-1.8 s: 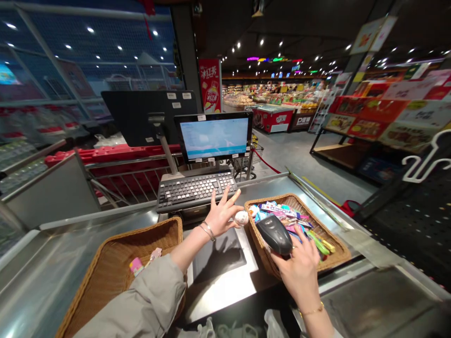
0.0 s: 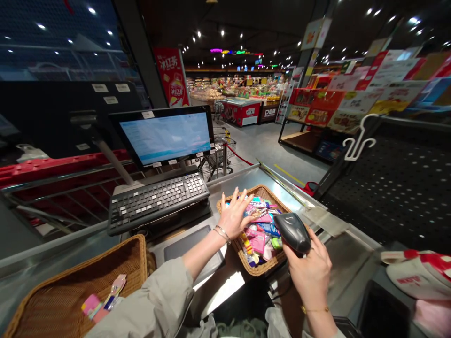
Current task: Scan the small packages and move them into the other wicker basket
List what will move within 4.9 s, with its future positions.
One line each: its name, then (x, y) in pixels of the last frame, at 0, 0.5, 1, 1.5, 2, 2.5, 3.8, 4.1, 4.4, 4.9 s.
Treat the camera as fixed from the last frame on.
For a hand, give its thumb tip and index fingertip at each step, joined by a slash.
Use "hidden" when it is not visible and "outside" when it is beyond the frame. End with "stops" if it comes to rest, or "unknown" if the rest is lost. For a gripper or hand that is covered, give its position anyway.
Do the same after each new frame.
black handheld barcode scanner: (292, 233) (250, 226) (209, 233) (175, 250) (163, 264) (164, 265) (164, 266) (160, 271) (161, 271) (165, 265)
pink tube package with yellow end: (93, 308) (93, 308) (93, 308) (93, 308) (93, 308) (93, 308) (102, 320) (95, 322) (96, 315) (99, 288)
left hand: (253, 217)/(253, 196) (213, 230)/(207, 207) (173, 258)/(165, 236) (130, 291)/(121, 271) (91, 335)/(88, 315) outside (89, 334)/(94, 319) (95, 330)/(95, 317) (93, 327)/(92, 310) (91, 304)/(89, 285)
right hand: (284, 242)/(293, 235) (244, 240)/(252, 233) (205, 249)/(213, 239) (173, 265)/(181, 258) (162, 279)/(171, 270) (161, 282)/(171, 271) (162, 282)/(172, 273) (158, 286)/(166, 278) (160, 285)/(167, 272) (168, 278)/(172, 264)

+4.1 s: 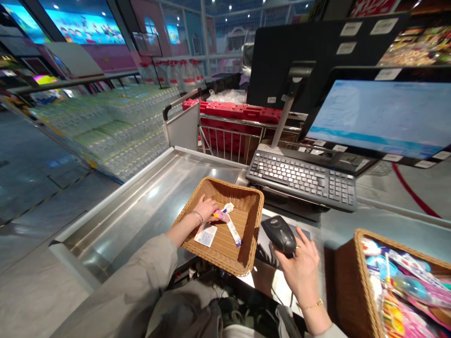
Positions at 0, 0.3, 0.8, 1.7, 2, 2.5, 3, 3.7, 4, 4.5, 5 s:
black handheld barcode scanner: (279, 235) (282, 236) (294, 238) (317, 253) (323, 259) (327, 261) (326, 260) (370, 278) (389, 287) outside outside
pink tube package with yellow end: (221, 216) (225, 214) (242, 205) (282, 210) (287, 213) (291, 213) (292, 211) (317, 219) (324, 223) (349, 234) (383, 252)
left hand: (218, 219)/(219, 212) (222, 219)/(223, 209) (234, 210)/(236, 198) (271, 215)/(275, 203) (277, 218)/(282, 206) (281, 218)/(286, 205) (282, 217)/(287, 205) (304, 223)/(314, 211) (312, 228)/(325, 216) (339, 240)/(355, 228) (375, 258)/(392, 246)
right hand: (276, 245)/(280, 244) (280, 248)/(285, 242) (293, 252)/(299, 243) (322, 273)/(322, 259) (330, 280)/(329, 265) (334, 281)/(333, 267) (333, 280)/(332, 264) (368, 297)/(373, 288) (383, 302)/(395, 294) (434, 331)/(450, 328) outside

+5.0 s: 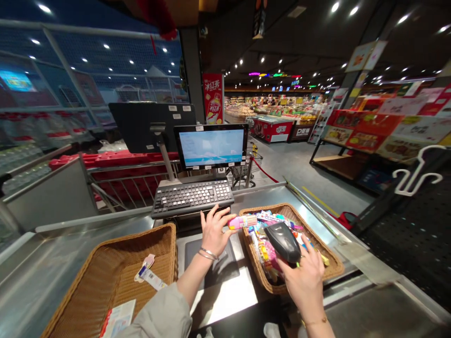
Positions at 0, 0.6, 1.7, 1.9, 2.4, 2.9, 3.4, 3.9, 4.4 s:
black handheld barcode scanner: (283, 241) (319, 251) (262, 233) (250, 232) (214, 236) (192, 247) (183, 254) (184, 252) (192, 247)
pink tube package with yellow end: (243, 222) (259, 232) (281, 240) (285, 241) stops
left hand: (234, 229)/(235, 217) (255, 235)/(257, 223) (227, 240)/(223, 224) (215, 243)/(209, 226) (182, 255)/(175, 239) (144, 276)/(140, 260) (116, 290)/(118, 275) (143, 266)/(134, 268) (156, 263)/(147, 259)
right hand: (276, 254)/(284, 246) (310, 258)/(319, 257) (256, 244)/(263, 241) (244, 245)/(251, 242) (211, 250)/(217, 243) (191, 261)/(196, 253) (181, 268)/(187, 263) (180, 264)/(188, 258) (188, 260)/(195, 251)

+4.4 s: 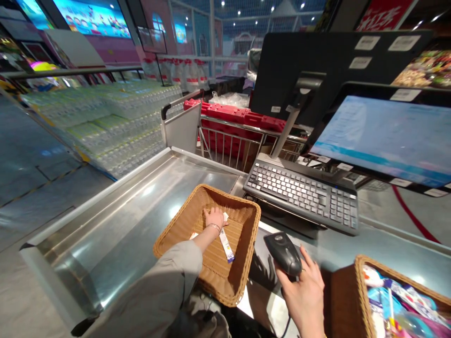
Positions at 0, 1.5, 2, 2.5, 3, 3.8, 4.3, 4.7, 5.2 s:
black handheld barcode scanner: (283, 253) (340, 293) outside outside outside outside (347, 336) (343, 330) (346, 325)
small white and cream blister pack: (225, 218) (284, 236) (325, 258) (363, 282) (384, 288) (278, 249) (254, 242) (253, 239) (292, 249)
left hand: (229, 222)/(223, 212) (283, 228)/(291, 220) (329, 248)/(336, 245) (376, 277)/(382, 275) (402, 297)/(393, 277) (279, 257)/(279, 239) (251, 249)/(250, 229) (247, 246)/(249, 233) (279, 254)/(282, 239)
right hand: (277, 265)/(283, 258) (334, 311)/(345, 295) outside outside outside outside outside/(357, 337) outside/(351, 333) outside/(353, 336)

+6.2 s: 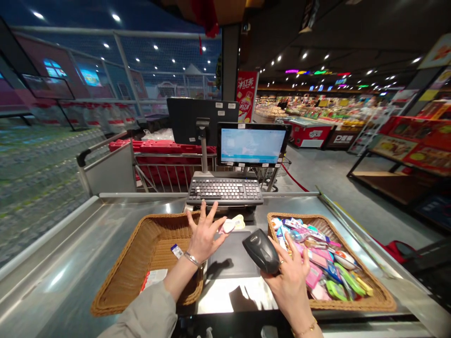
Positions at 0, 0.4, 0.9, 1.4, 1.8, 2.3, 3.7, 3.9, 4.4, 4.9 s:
black handheld barcode scanner: (261, 251) (261, 250) (271, 247) (293, 249) (317, 256) (352, 275) (312, 250) (290, 243) (249, 241) (226, 246)
small white and cream blister pack: (233, 223) (234, 222) (240, 218) (259, 219) (273, 224) (289, 234) hidden hidden hidden hidden
left hand: (225, 231)/(226, 220) (226, 230)/(226, 219) (232, 225)/(232, 214) (251, 226)/(250, 214) (264, 229)/(264, 218) (282, 239)/(283, 228) (267, 232)/(268, 213) (251, 233)/(250, 213) (215, 247)/(213, 225) (178, 263)/(175, 243)
right hand: (267, 262)/(265, 254) (266, 261)/(265, 251) (273, 259)/(274, 251) (290, 260)/(296, 253) (309, 266)/(319, 260) (338, 281)/(349, 281) (303, 259)/(312, 255) (286, 254)/(292, 249) (247, 253)/(252, 245) (226, 257)/(230, 252)

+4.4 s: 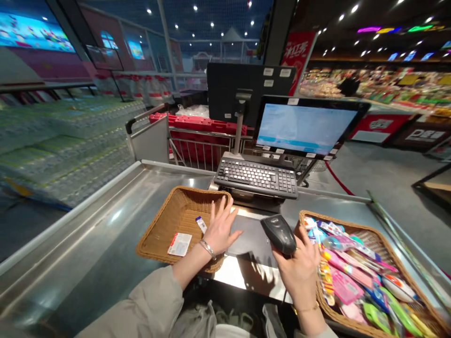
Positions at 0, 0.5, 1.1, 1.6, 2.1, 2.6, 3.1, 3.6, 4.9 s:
black handheld barcode scanner: (279, 234) (251, 232) (242, 232) (247, 230) (248, 228) (250, 230) (254, 234) (260, 237) (271, 227)
flat white packet with red edge: (180, 244) (180, 244) (180, 244) (180, 244) (182, 244) (200, 222) (200, 222) (201, 223) (233, 194)
left hand: (239, 230)/(240, 209) (202, 234)/(201, 215) (187, 233)/(190, 222) (192, 238)/(192, 240) (191, 241)/(192, 241) (194, 222)/(190, 225) (204, 239)/(193, 219) (200, 239)/(193, 222) (228, 208)/(222, 187)
right hand: (276, 246)/(281, 239) (250, 243)/(255, 239) (241, 241)/(244, 238) (245, 239)/(249, 235) (246, 237)/(249, 235) (248, 238)/(251, 234) (253, 244)/(257, 240) (260, 247)/(263, 241) (271, 239)/(274, 233)

